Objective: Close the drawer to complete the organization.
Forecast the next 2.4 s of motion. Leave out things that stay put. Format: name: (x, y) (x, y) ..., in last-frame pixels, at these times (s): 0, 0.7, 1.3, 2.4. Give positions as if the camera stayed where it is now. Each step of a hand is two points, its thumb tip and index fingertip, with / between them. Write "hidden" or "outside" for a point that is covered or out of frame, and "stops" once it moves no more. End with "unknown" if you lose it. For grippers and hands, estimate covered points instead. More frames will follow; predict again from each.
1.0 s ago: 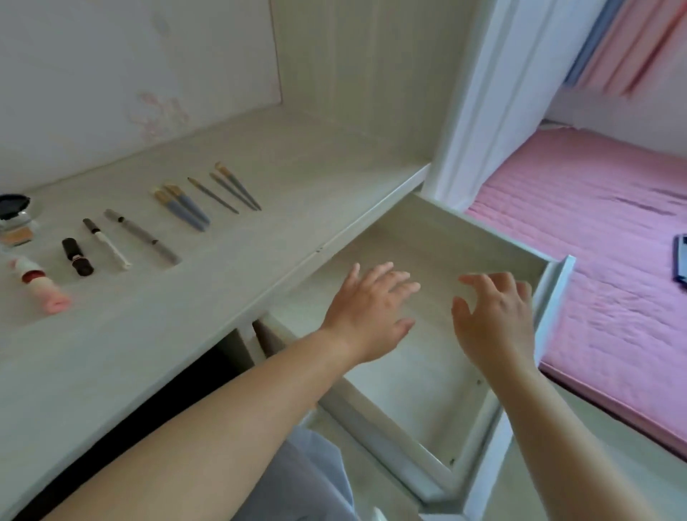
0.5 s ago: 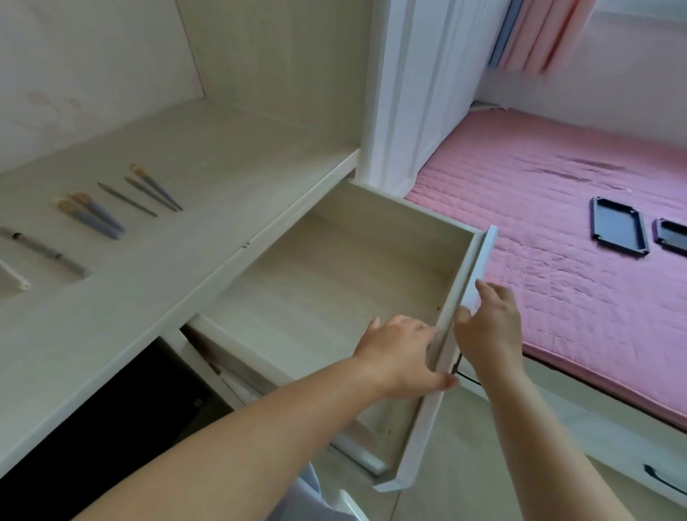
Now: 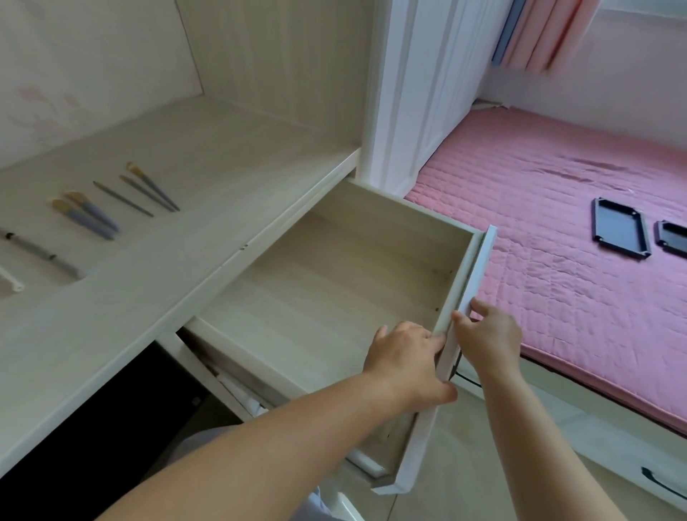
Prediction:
light wooden drawer with white front: (363, 303) (343, 283) (332, 262) (283, 273)
left hand: (453, 383)/(443, 345) (407, 351)/(406, 309) (349, 315)/(349, 286) (269, 274)/(275, 223)
right hand: (457, 309)/(473, 299) (417, 284)/(429, 289) (365, 261)/(385, 253) (297, 231)/(317, 220)

